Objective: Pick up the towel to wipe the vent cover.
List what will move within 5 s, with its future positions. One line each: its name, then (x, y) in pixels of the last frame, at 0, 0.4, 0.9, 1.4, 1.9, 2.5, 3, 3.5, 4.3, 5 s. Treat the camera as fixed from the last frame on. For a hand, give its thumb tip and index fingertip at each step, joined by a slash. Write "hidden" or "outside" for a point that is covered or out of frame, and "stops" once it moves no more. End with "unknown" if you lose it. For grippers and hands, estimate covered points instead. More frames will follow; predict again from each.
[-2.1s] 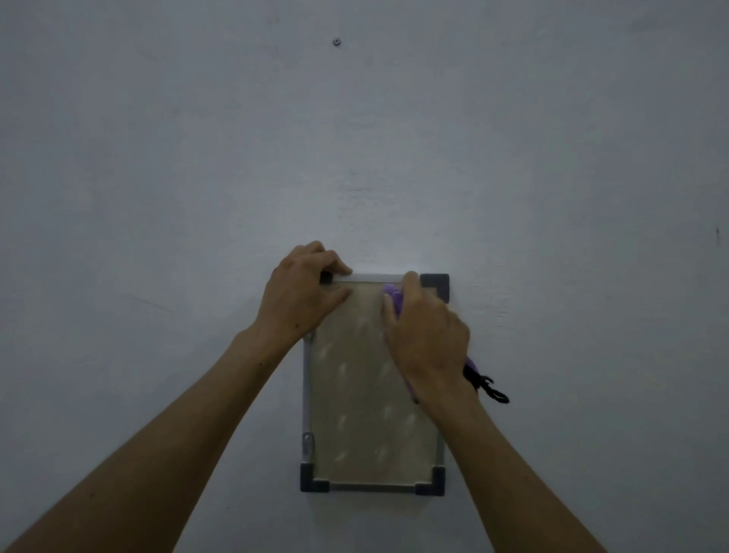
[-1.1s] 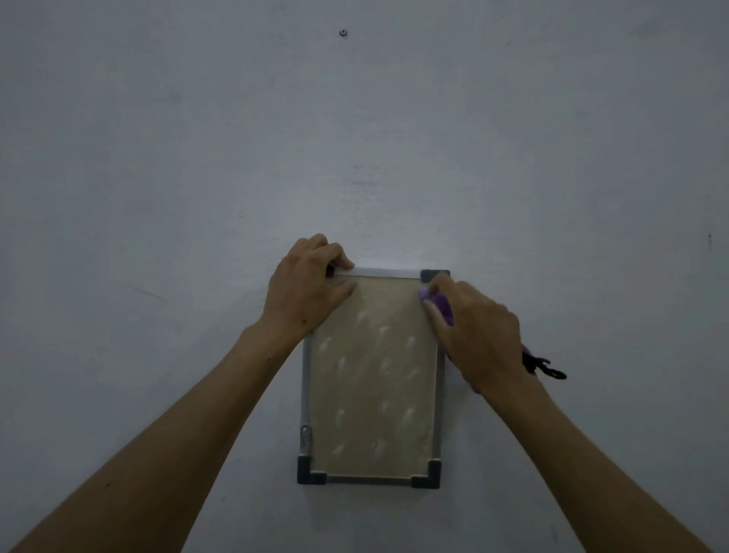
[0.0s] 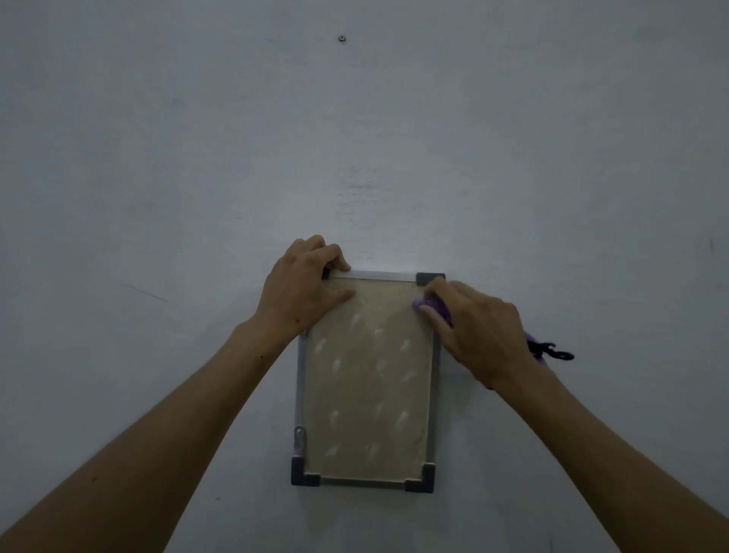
purple towel with black trim: (439, 308) (438, 317) (427, 328) (416, 355) (413, 358) (398, 390) (419, 392) (419, 386) (378, 398) (377, 400)
left hand: (353, 289)/(344, 271) (354, 289)/(344, 270) (354, 289)/(345, 271) (353, 290)/(344, 271) (352, 291)/(341, 271) (351, 291)/(341, 272) (353, 291)/(342, 272) (354, 291)/(342, 271) (353, 291)/(342, 271) (317, 277)/(341, 263)
right hand: (421, 304)/(432, 298) (421, 313)/(431, 308) (412, 321)/(423, 316) (401, 351)/(410, 344) (390, 346)/(404, 347) (382, 330)/(395, 337) (382, 334)/(394, 335) (385, 327)/(400, 331) (354, 330)/(365, 333) (366, 318)/(379, 329)

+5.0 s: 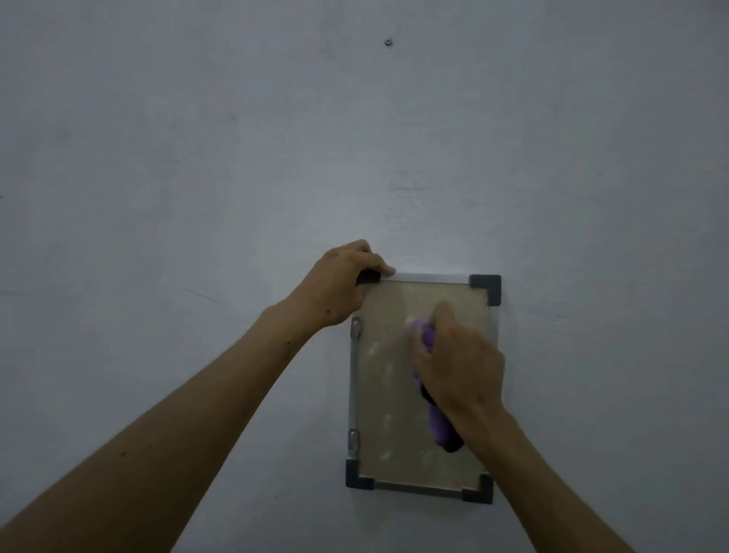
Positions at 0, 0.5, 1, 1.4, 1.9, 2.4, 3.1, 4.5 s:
purple towel with black trim: (433, 405) (436, 384) (430, 404) (441, 406) (442, 407) (455, 381) (435, 388) (411, 406)
left hand: (367, 280)/(390, 266) (368, 281)/(385, 262) (364, 282)/(383, 264) (364, 283)/(384, 264) (363, 284)/(383, 265) (364, 285)/(373, 262) (359, 288)/(365, 262) (353, 288)/(362, 262)
right hand: (418, 321)/(432, 332) (415, 302)/(426, 311) (389, 340)/(401, 341) (397, 344)/(409, 345) (393, 342)/(407, 344) (408, 302)/(423, 308) (379, 318)/(392, 318) (359, 338)/(369, 335)

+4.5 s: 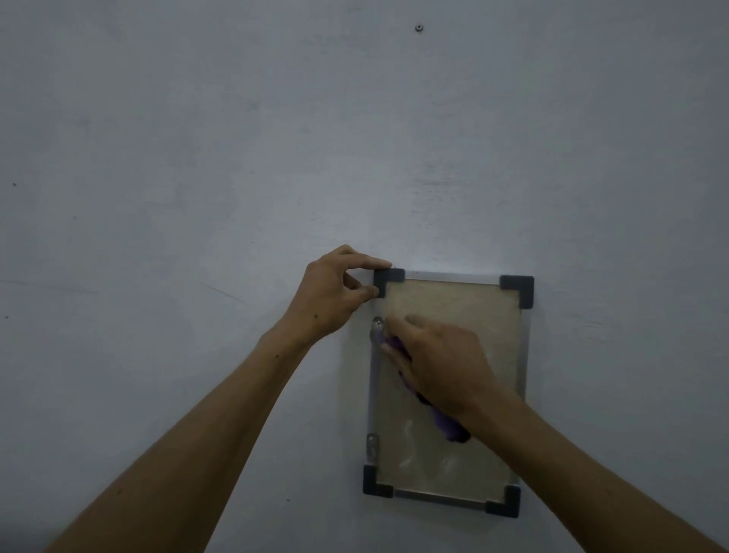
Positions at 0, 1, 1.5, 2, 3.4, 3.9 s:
purple towel with black trim: (439, 413) (414, 448) (429, 446) (487, 420) (392, 438) (434, 441)
left hand: (377, 287)/(387, 260) (383, 296)/(387, 260) (383, 297)/(385, 262) (389, 308)/(388, 263) (394, 321)/(389, 264) (390, 323)/(388, 265)
right hand: (383, 339)/(394, 337) (383, 356)/(388, 355) (389, 355)/(399, 359) (389, 363)/(388, 355) (400, 340)/(405, 351) (444, 349)/(446, 363)

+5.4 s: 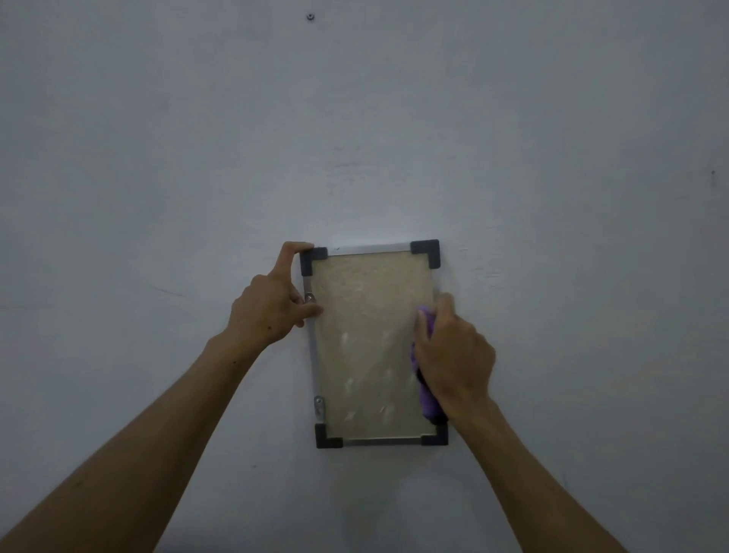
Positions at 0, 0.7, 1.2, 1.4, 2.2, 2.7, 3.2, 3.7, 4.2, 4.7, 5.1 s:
purple towel with black trim: (424, 382) (444, 380) (455, 379) (467, 392) (405, 391) (408, 397) (405, 394) (415, 395) (360, 401) (371, 395) (342, 404)
right hand: (421, 306)/(431, 318) (429, 306)/(438, 317) (424, 313)/(436, 322) (421, 327)/(435, 330) (406, 314)/(415, 326) (417, 317)/(425, 333) (423, 317)/(431, 332) (422, 319)/(432, 334) (352, 325)/(362, 336) (378, 314)/(385, 327) (326, 325)/(337, 335)

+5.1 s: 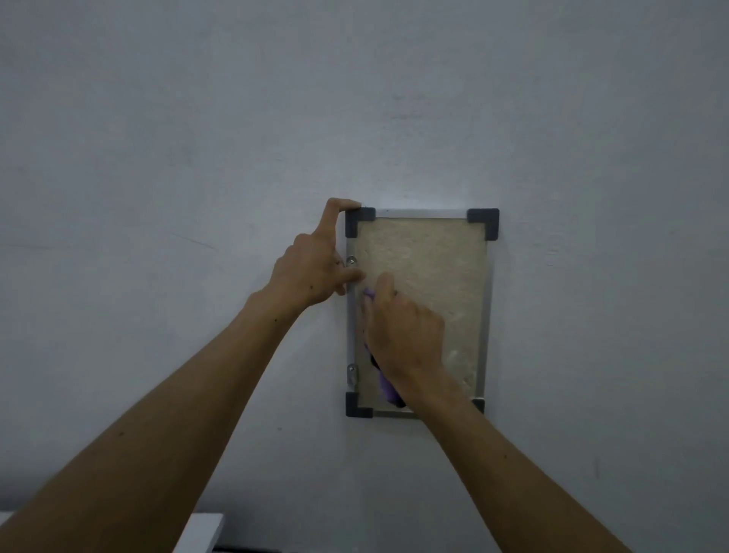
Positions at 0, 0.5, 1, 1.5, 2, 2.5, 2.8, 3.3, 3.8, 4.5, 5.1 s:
purple towel with black trim: (383, 374) (469, 363) (384, 359) (375, 364) (430, 366) (451, 360) (416, 369) (334, 348) (333, 348) (328, 359) (338, 371)
left hand: (360, 273)/(355, 209) (360, 275)/(355, 211) (362, 274)/(355, 210) (360, 275)/(355, 209) (359, 274)/(353, 209) (377, 258)/(362, 236) (409, 268)/(403, 305) (351, 262)/(350, 284) (381, 281)/(369, 276) (377, 294)/(366, 288) (390, 310)/(382, 304)
right hand: (370, 291)/(380, 302) (481, 280)/(492, 297) (383, 278)/(389, 290) (364, 285)/(371, 293) (417, 289)/(431, 301) (438, 285)/(442, 295) (418, 276)/(411, 289) (426, 294)/(409, 288) (483, 236)/(480, 202) (485, 233)/(477, 203) (484, 228)/(475, 199)

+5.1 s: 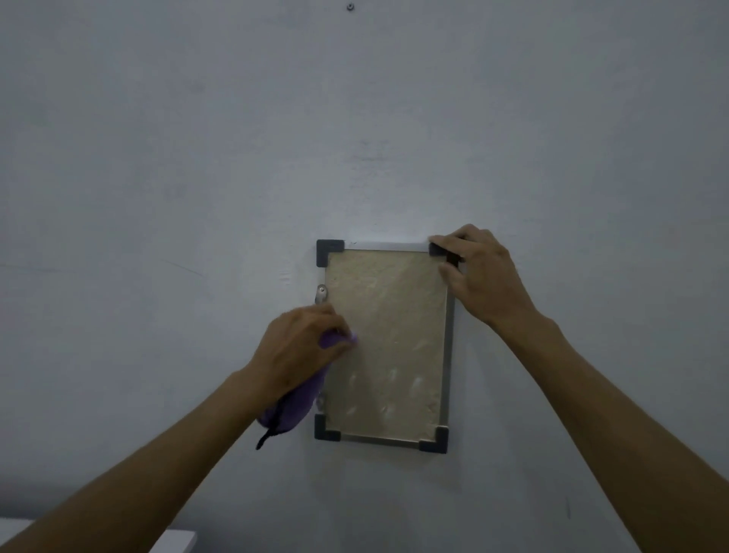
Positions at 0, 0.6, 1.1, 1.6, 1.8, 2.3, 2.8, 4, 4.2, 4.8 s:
purple towel with black trim: (301, 393) (308, 403) (304, 384) (321, 397) (338, 423) (311, 407) (331, 409) (355, 418) (348, 393) (379, 401)
left hand: (353, 336)/(348, 330) (368, 342)/(362, 334) (358, 324)/(351, 318) (337, 331)/(324, 332) (341, 353)/(330, 352) (317, 341)/(307, 338) (334, 346)/(323, 347) (360, 345)/(352, 346) (338, 322)/(330, 324) (379, 331)/(374, 330)

